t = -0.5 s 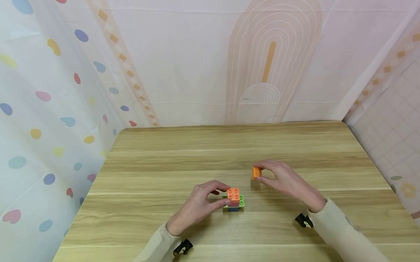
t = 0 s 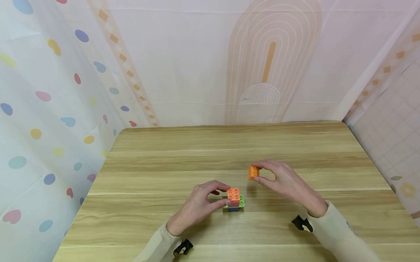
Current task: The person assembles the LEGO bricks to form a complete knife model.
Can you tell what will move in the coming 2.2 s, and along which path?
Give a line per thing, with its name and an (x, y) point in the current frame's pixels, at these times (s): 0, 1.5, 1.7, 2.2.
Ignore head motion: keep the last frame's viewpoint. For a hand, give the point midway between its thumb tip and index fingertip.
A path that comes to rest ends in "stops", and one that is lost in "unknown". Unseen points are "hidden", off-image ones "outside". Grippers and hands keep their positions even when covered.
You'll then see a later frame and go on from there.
small orange LEGO brick: (253, 172) (239, 185) (238, 187) (234, 191)
right hand: (243, 172) (229, 186) (227, 188) (223, 192)

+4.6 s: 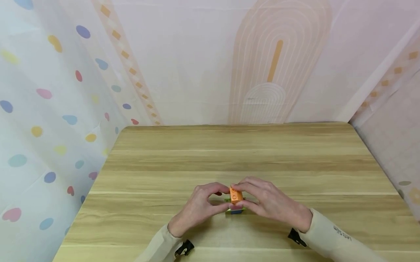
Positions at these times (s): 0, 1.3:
small orange LEGO brick: (236, 194) (237, 184)
right hand: (224, 195) (229, 186)

